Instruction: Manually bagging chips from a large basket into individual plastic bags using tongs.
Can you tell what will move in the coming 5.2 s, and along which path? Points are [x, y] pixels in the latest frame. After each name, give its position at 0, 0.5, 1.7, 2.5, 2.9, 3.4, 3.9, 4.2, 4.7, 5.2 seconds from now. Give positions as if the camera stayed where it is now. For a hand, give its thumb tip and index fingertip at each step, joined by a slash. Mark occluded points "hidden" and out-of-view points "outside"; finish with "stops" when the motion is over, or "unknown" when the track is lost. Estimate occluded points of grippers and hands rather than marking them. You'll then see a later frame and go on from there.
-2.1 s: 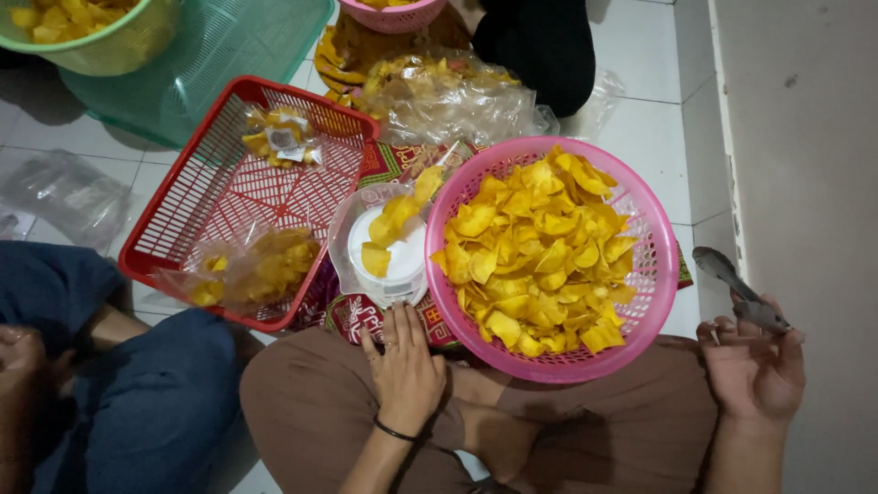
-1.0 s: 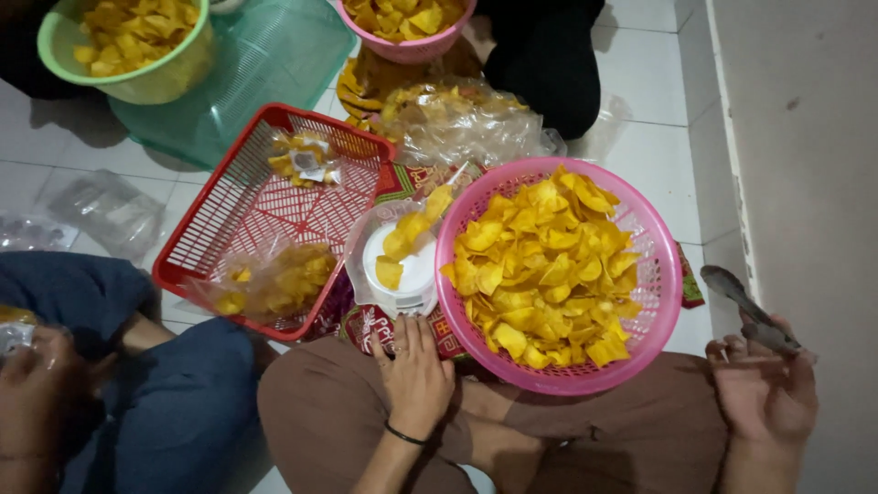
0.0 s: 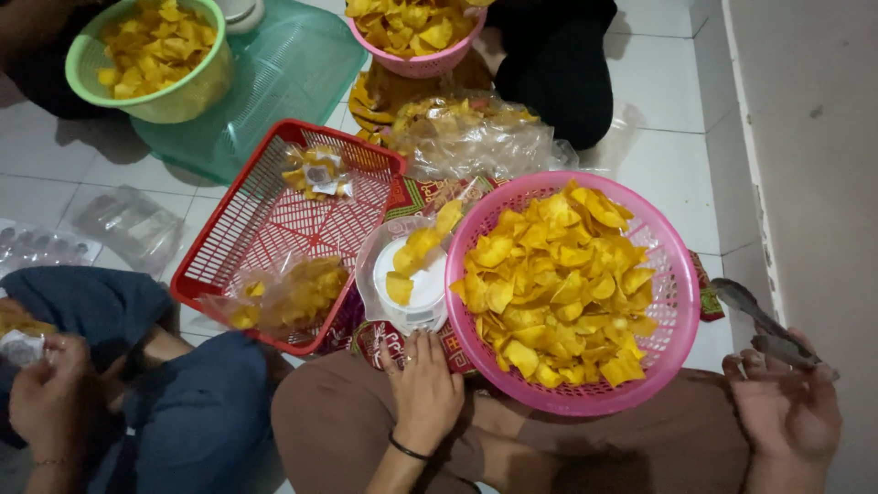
metal tongs: [768, 327] [775, 324] [780, 341] [630, 368] [687, 370] [633, 383] [681, 388] [749, 393] [715, 388] [704, 412]
small clear bag of chips: [425, 244] [425, 244] [425, 233] [417, 313] [410, 315] [405, 317] [406, 347] [427, 355] [441, 358] [470, 363]
left hand: [452, 375]/[432, 336] [438, 350]/[431, 344] [428, 264]/[410, 232] [445, 340]/[429, 330] [436, 346]/[424, 343] [430, 349]/[422, 319] [431, 356]/[415, 309] [451, 380]/[431, 347] [472, 406]/[446, 364] [470, 406]/[449, 356]
right hand: [824, 371]/[796, 336] [823, 363]/[799, 328] [822, 373]/[806, 339] [595, 391]/[623, 340] [657, 388]/[688, 356] [596, 393]/[626, 357] [640, 393]/[657, 360] [726, 400]/[741, 369] [677, 409]/[710, 364] [663, 430]/[684, 381]

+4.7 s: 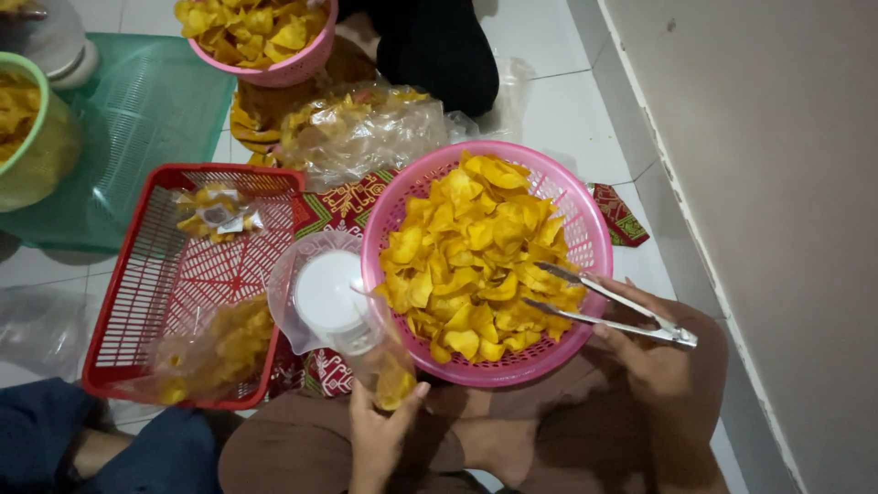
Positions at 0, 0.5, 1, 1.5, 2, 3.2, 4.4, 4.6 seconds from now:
metal tongs: [613, 307] [612, 332] [603, 335] [527, 334] [560, 330] [566, 307] [569, 339] [601, 333]
small clear bag of chips: [381, 357] [408, 353] [409, 361] [412, 370] [410, 370] [390, 370] [438, 361] [443, 357]
left hand: [422, 393]/[389, 361] [419, 394]/[387, 353] [416, 388]/[384, 352] [417, 395]/[390, 355] [413, 394]/[385, 355] [389, 391]/[355, 351] [429, 385]/[394, 341] [429, 381]/[397, 339]
right hand: [588, 337]/[605, 287] [584, 359]/[589, 310] [579, 362]/[580, 327] [503, 366]/[508, 311] [544, 357]/[549, 317] [555, 320]/[558, 297] [562, 341]/[565, 329] [593, 341]/[593, 319]

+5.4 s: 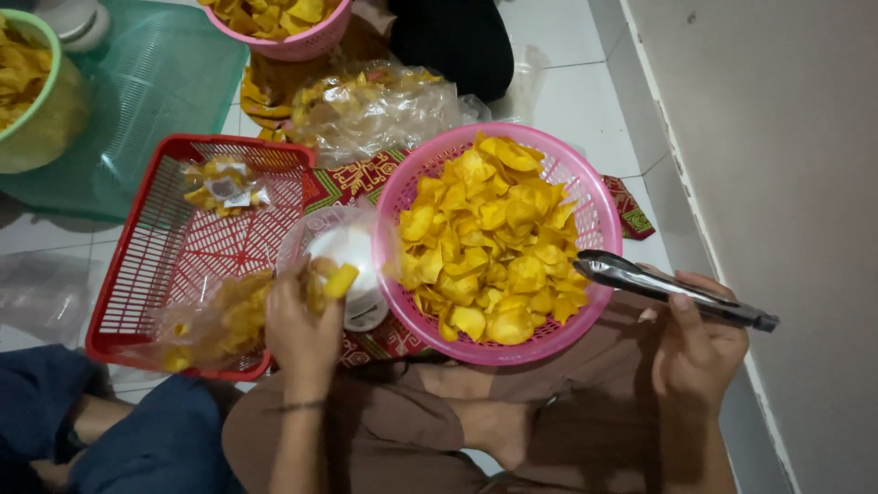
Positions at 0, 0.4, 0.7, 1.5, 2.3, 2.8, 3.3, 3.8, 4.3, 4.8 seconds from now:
metal tongs: [672, 291] [671, 292] [621, 292] [632, 307] [765, 316] [706, 317] [705, 328] [677, 331] [724, 307] [655, 316]
small clear bag of chips: [346, 269] [354, 244] [349, 256] [306, 255] [458, 334] [477, 342] [490, 346] [493, 353] [430, 334] [395, 336]
left hand: [338, 297]/[306, 259] [349, 272]/[305, 250] [312, 296]/[281, 274] [319, 287]/[290, 274] [452, 372]/[404, 321] [468, 379]/[429, 331] [488, 384]/[446, 335] [494, 384]/[452, 334] [455, 377]/[450, 325] [418, 372]/[392, 337]
right hand: [674, 298]/[686, 274] [672, 296]/[684, 277] [612, 315]/[623, 277] [613, 323]/[618, 300] [804, 327]/[803, 310] [682, 328]/[695, 303] [677, 336]/[692, 315] [664, 351]/[681, 311] [722, 325]/[753, 291] [627, 342]/[635, 299]

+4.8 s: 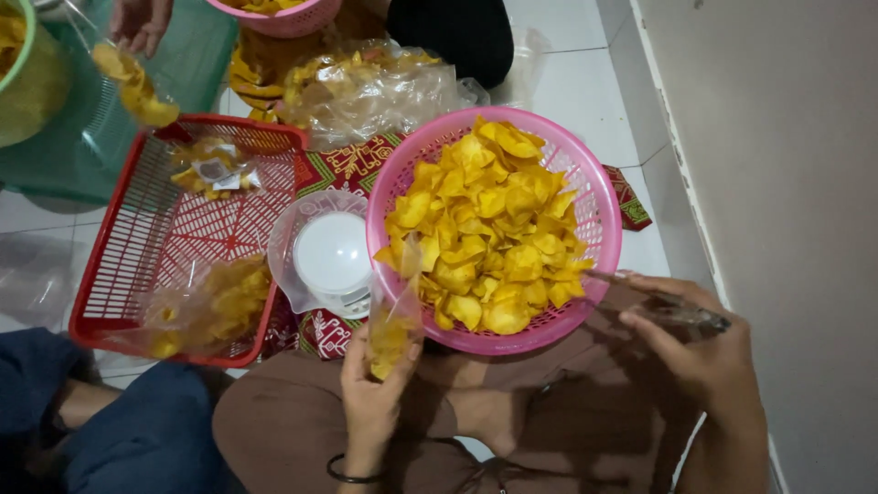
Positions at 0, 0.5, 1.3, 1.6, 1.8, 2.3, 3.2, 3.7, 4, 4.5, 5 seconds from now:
metal tongs: [656, 302] [643, 287] [623, 276] [629, 282] [678, 288] [712, 323] [649, 255] [568, 266] [573, 269] [572, 262] [540, 296]
small clear bag of chips: [394, 318] [409, 329] [409, 329] [421, 329] [436, 337] [472, 336] [388, 339] [194, 292] [198, 216] [212, 286] [233, 288]
left hand: [417, 355]/[391, 320] [419, 361]/[394, 327] [417, 365]/[394, 328] [422, 366]/[396, 326] [435, 357]/[410, 325] [446, 362]/[423, 326] [408, 366]/[414, 323] [208, 297]/[196, 280] [192, 222]/[188, 216] [266, 248]/[257, 228] [278, 293]/[256, 265]
right hand: [627, 327]/[636, 284] [621, 296]/[632, 277] [602, 282]/[626, 274] [614, 285]/[623, 280] [672, 285]/[680, 275] [703, 326]/[718, 310] [643, 272]/[675, 244] [559, 281]/[591, 244] [563, 281]/[596, 244] [558, 292]/[588, 254] [530, 327]/[558, 272]

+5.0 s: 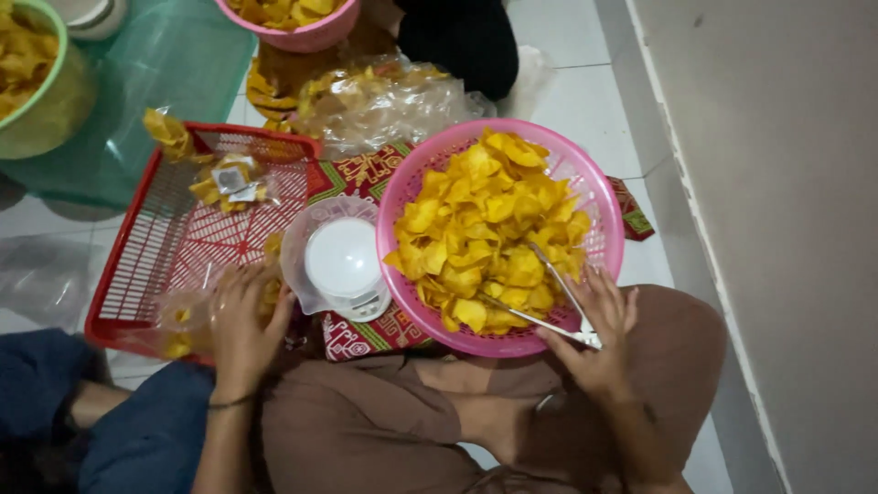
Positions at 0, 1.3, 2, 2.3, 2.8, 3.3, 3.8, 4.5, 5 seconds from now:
metal tongs: [546, 302] [567, 296] stops
empty clear plastic bag: hidden hidden [619, 156] [621, 154] [645, 175] [655, 175] [651, 153] [652, 208] [479, 236]
left hand: [290, 296]/[269, 269] [366, 212]/[356, 195] [366, 212]/[355, 196] [365, 214]/[355, 197] [359, 215]/[351, 196] [365, 203]/[357, 186] [677, 141]/[634, 98] [679, 180]/[695, 154] [429, 219]/[418, 196]
right hand: [536, 333]/[564, 278] [609, 167]/[617, 175] [625, 195]/[632, 205] [638, 179]/[638, 180] [681, 139]/[676, 139] [736, 122]/[728, 121] [659, 165]/[645, 159] [615, 195]/[614, 203] [668, 158]/[656, 154]

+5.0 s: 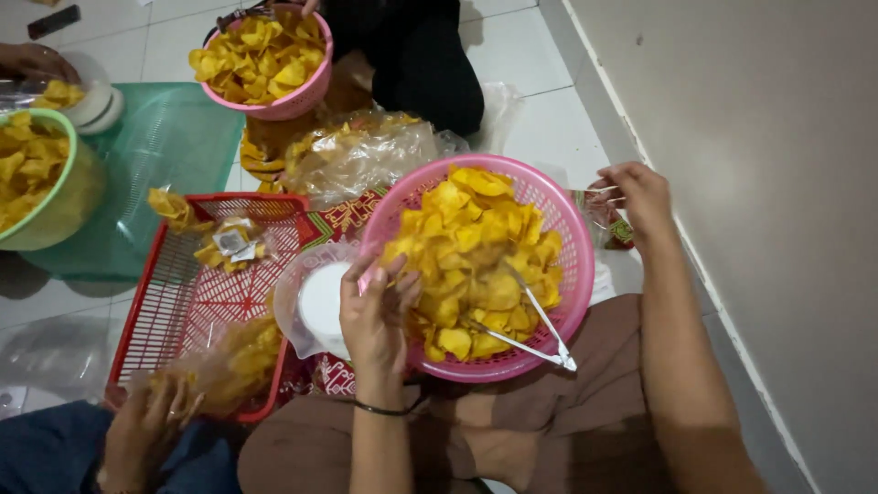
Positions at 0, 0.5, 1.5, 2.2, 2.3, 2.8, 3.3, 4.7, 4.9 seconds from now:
empty clear plastic bag: [432, 281] [419, 325] [456, 366] [433, 353] [420, 364] [432, 364] [430, 361] [296, 350] [294, 347]
left hand: [380, 272]/[372, 251] [390, 326]/[400, 303] [476, 358]/[489, 346] [450, 351]/[454, 355] [441, 350]/[446, 351] [475, 363]/[478, 359] [447, 362]/[454, 353] [355, 339]/[359, 312] [357, 336]/[362, 307]
right hand: [613, 182]/[602, 179] [579, 342]/[588, 288] [523, 367]/[523, 364] [535, 356]/[538, 341] [540, 362]/[537, 361] [508, 366]/[506, 357] [516, 364]/[513, 355] [545, 397]/[542, 334] [537, 384]/[526, 335]

